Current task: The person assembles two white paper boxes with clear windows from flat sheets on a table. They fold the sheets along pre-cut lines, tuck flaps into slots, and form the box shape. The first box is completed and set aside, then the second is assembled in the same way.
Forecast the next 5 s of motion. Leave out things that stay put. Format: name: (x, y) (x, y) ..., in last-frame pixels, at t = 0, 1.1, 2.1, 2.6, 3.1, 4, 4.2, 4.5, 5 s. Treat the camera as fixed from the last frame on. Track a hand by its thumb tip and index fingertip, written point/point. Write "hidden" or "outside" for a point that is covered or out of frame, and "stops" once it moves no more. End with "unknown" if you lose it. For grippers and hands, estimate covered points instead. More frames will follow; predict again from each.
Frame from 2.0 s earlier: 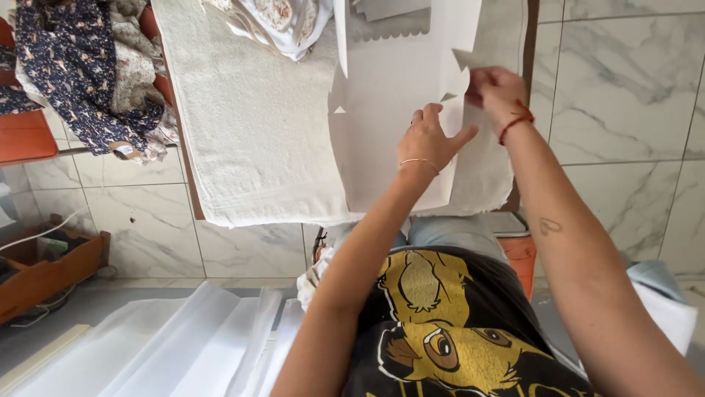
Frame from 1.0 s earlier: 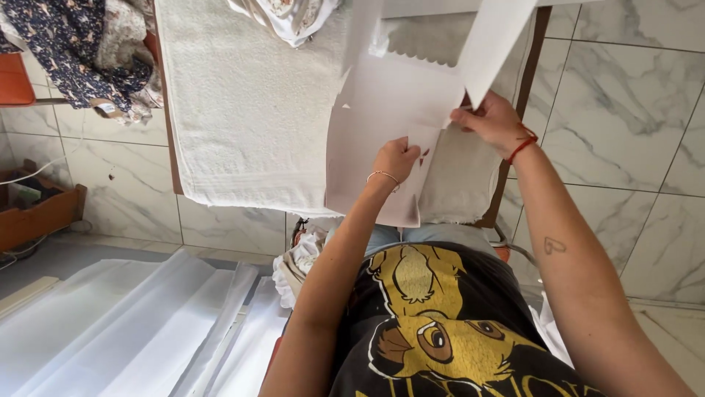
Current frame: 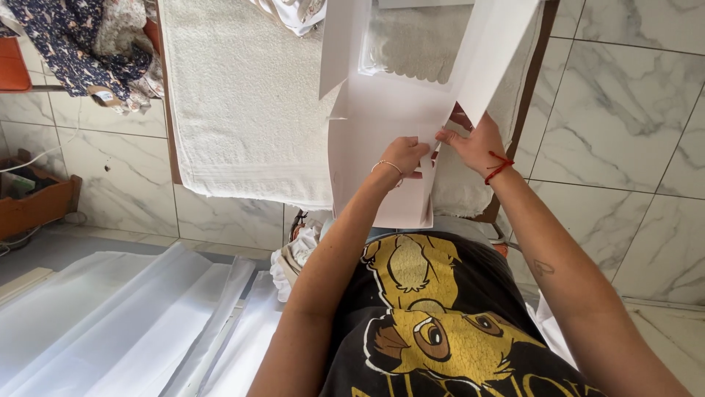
white paper box with window: (397, 110) (414, 148) (418, 175) (397, 129) (390, 117) (392, 116) (396, 114) (393, 117) (333, 159)
left hand: (425, 148)/(425, 153) (405, 164)/(415, 166) (433, 153)/(423, 131) (329, 168)/(319, 152) (324, 169)/(331, 150) (315, 173)/(312, 173) (315, 166)/(311, 174) (315, 169)/(311, 166) (291, 102)/(272, 86)
right hand: (428, 132)/(450, 109) (437, 143)/(456, 148) (432, 183)/(448, 199) (358, 209)/(356, 209) (328, 98)/(324, 105) (330, 137)/(339, 142) (337, 132)/(342, 139) (344, 138)/(339, 140) (280, 64)/(257, 79)

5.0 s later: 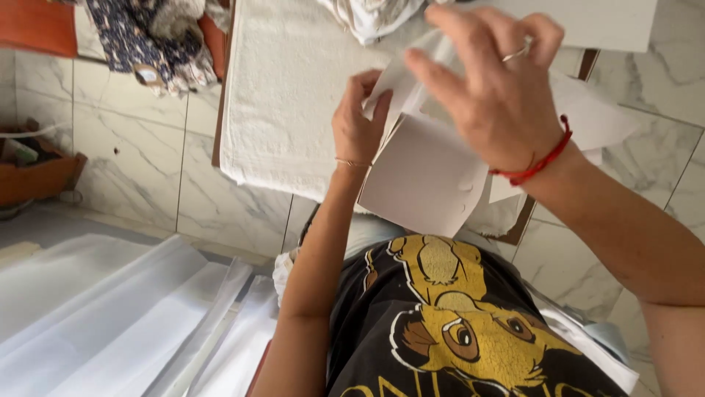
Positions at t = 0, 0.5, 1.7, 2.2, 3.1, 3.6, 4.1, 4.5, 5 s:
white paper box with window: (435, 149) (478, 124) (480, 120) (488, 112) (479, 113) (475, 110) (473, 114) (485, 130) (458, 153)
left hand: (388, 97)/(376, 79) (415, 99)/(426, 110) (563, 176)/(550, 142) (542, 147)/(535, 146) (533, 135)/(528, 145) (533, 138)/(510, 146) (541, 156)/(544, 132) (415, 159)/(421, 145) (391, 182)/(407, 196)
right hand: (439, 49)/(414, 59) (492, 49)/(479, 58) (583, 110)/(594, 76) (621, 35)/(606, 34) (575, 125)/(609, 77) (540, 126)/(564, 88) (547, 138)/(568, 99) (567, 161)/(584, 109) (515, 205)/(515, 195)

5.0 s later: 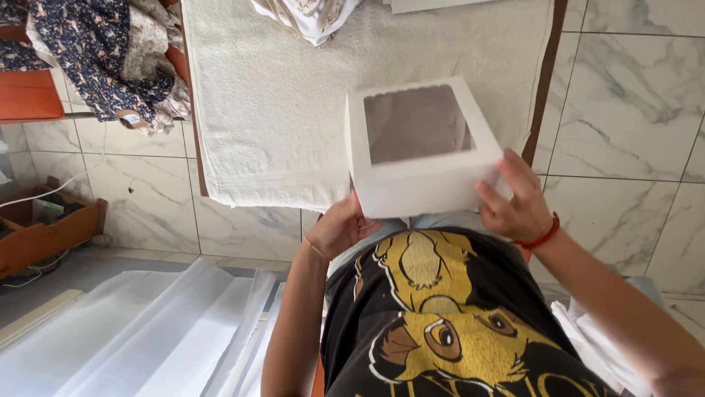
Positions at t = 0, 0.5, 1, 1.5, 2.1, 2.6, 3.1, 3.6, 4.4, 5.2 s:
white paper box with window: (419, 146) (403, 142) (399, 141) (396, 133) (395, 137) (237, 94) (215, 72) stops
white box sheet with window: (435, 4) (435, 4) (435, 4) (435, 4) (435, 4) (435, 4) (435, 4) outside (512, 33) (436, 115)
left hand: (355, 189)/(377, 199) (339, 189)/(350, 200) (342, 169)/(343, 178) (390, 106)/(383, 71) (351, 138)/(335, 123) (202, 108)/(193, 113) (212, 96)/(200, 75) (377, 126)/(382, 98) (375, 121)/(366, 120) (337, 177)/(329, 156)
right hand: (485, 188)/(475, 183) (437, 207)/(437, 192) (433, 194)/(418, 184) (402, 111)/(402, 80) (441, 121)/(453, 94) (285, 97)/(292, 67) (428, 28)/(432, 22) outside (521, 93)/(523, 97) (514, 156)/(527, 146)

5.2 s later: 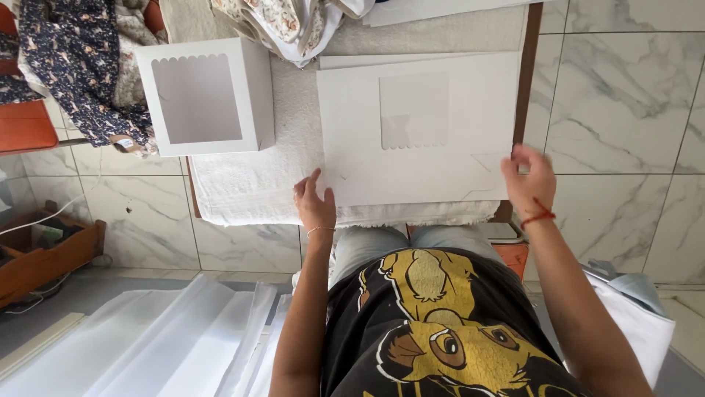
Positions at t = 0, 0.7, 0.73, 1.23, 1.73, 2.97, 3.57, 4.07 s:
white box sheet with window: (419, 130) (423, 127) (424, 127) (436, 122) (453, 212) (497, 99) (446, 86) (454, 96)
left hand: (329, 191)/(320, 171) (335, 169)/(323, 151) (335, 167)/(324, 151) (328, 161)/(324, 166) (334, 186)/(339, 210) (310, 118)/(307, 109) (409, 226)/(401, 213) (369, 153)/(354, 126)
right hand: (501, 163)/(513, 151) (509, 142)/(524, 129) (509, 140)/(526, 130) (535, 141)/(542, 134) (564, 217)/(548, 206) unknown

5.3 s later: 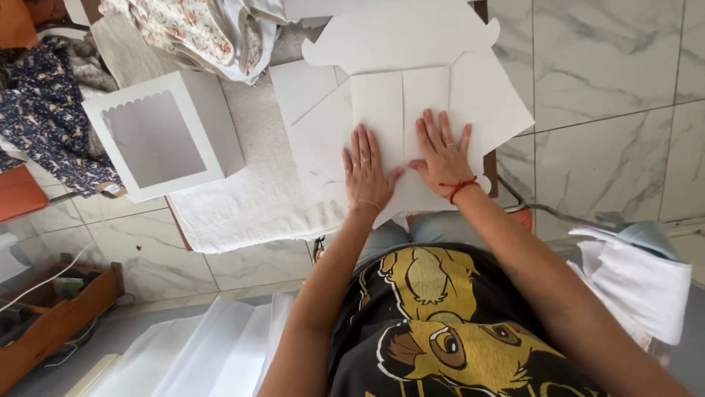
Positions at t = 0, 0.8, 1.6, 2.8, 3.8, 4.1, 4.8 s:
white box sheet with window: (402, 83) (427, 98) (415, 113) (405, 84) (399, 101) (405, 112) (415, 121)
left hand: (404, 170)/(371, 133) (348, 196)/(320, 196) (376, 206)/(372, 185) (364, 176)/(367, 163) (374, 186)/(356, 189) (378, 195)/(357, 194) (362, 144)/(343, 129)
right hand: (407, 167)/(418, 122) (472, 188)/(489, 187) (418, 207)/(426, 178) (446, 153)/(444, 150) (441, 181)/(434, 159) (459, 125)/(475, 95) (473, 110)/(492, 98)

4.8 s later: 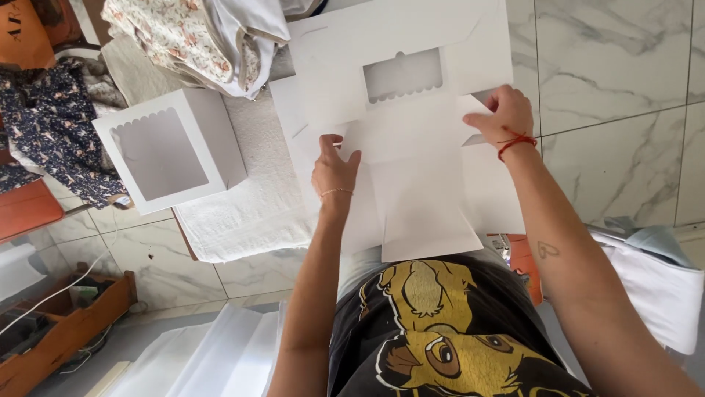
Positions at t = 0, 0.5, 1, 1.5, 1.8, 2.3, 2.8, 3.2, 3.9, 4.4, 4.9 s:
white box sheet with window: (410, 135) (411, 129) (405, 123) (415, 122) (408, 136) (404, 140) (400, 137) (402, 134) (413, 125) (408, 121) (408, 116)
left hand: (359, 158)/(339, 144) (386, 159)/(375, 132) (363, 76)/(363, 62) outside outside (322, 101)/(271, 90) (320, 106)/(283, 90) (416, 90)/(367, 64) (347, 19)/(304, 26) (361, 20)/outside outside
right hand: (467, 122)/(484, 110) (428, 142)/(436, 116) (476, 66)/(505, 43) (497, 58)/(507, 44) (415, 86)/(435, 56) (406, 84)/(410, 63) (403, 74)/outside (402, 73)/outside outside outside outside

